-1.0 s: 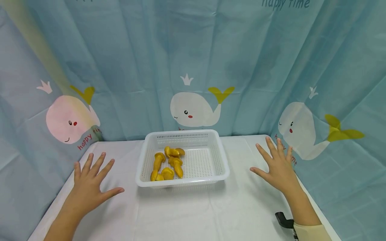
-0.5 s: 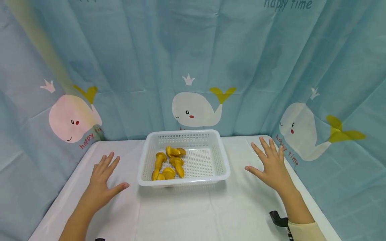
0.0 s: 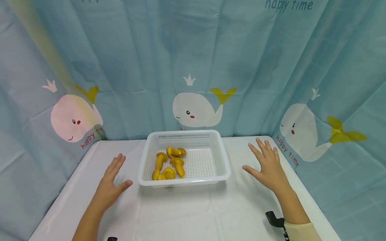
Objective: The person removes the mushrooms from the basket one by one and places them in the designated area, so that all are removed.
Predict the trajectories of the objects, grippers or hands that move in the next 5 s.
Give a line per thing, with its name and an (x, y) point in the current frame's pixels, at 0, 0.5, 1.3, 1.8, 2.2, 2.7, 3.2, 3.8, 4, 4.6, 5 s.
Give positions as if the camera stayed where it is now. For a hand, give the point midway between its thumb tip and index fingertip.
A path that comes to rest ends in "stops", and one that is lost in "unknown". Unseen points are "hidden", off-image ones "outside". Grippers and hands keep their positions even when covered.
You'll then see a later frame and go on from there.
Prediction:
left hand: (125, 169) (132, 169) (136, 171) (140, 175) stops
right hand: (244, 157) (238, 154) (229, 149) (220, 145) (212, 139) (196, 131) (183, 127) (178, 133) (177, 136) (175, 142) (176, 148)

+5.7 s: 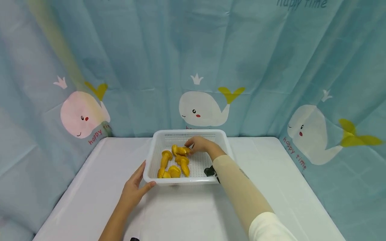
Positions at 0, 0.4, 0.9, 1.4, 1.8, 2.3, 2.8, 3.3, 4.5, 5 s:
yellow toy mushroom: (186, 151) (187, 151) (183, 151) (183, 148) (187, 145) (194, 144) (207, 150) (222, 157) (248, 159) (249, 163)
right hand: (182, 151) (181, 151) (180, 149) (181, 145) (185, 141) (193, 140) (207, 146) (223, 154) (247, 154) (246, 159)

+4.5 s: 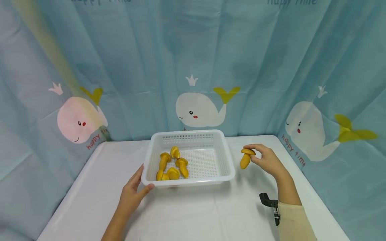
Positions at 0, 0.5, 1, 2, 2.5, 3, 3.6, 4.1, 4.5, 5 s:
yellow toy mushroom: (246, 158) (248, 162) (244, 166) stops
right hand: (245, 154) (245, 158) (242, 162) (241, 163) (242, 161) (244, 154) (239, 152) (241, 149) (242, 147) (224, 141)

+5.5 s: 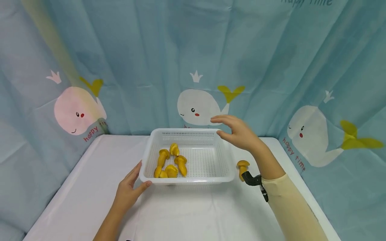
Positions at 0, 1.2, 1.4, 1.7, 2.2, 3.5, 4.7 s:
right hand: (210, 127) (170, 126) (166, 128) (164, 132) (162, 141) (166, 150) (164, 139)

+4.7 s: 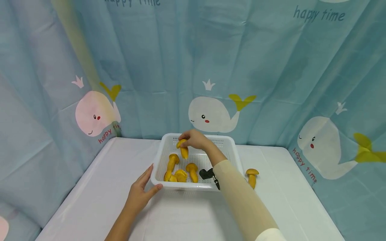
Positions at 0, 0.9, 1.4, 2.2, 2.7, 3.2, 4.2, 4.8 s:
yellow toy mushroom: (183, 148) (196, 156) (213, 168) (237, 171) (250, 165) (262, 164) (269, 173) (268, 177)
right hand: (175, 144) (189, 149) (206, 161) (231, 163) (244, 157) (257, 156) (264, 166) (262, 170)

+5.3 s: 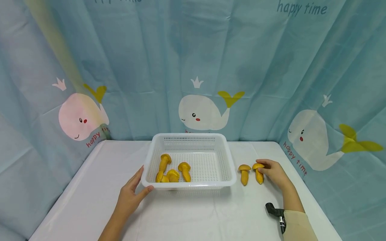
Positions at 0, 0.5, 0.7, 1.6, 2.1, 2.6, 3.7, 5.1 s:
right hand: (255, 165) (256, 159) (255, 155) (234, 151) (212, 149) (193, 151) (175, 156) (179, 167)

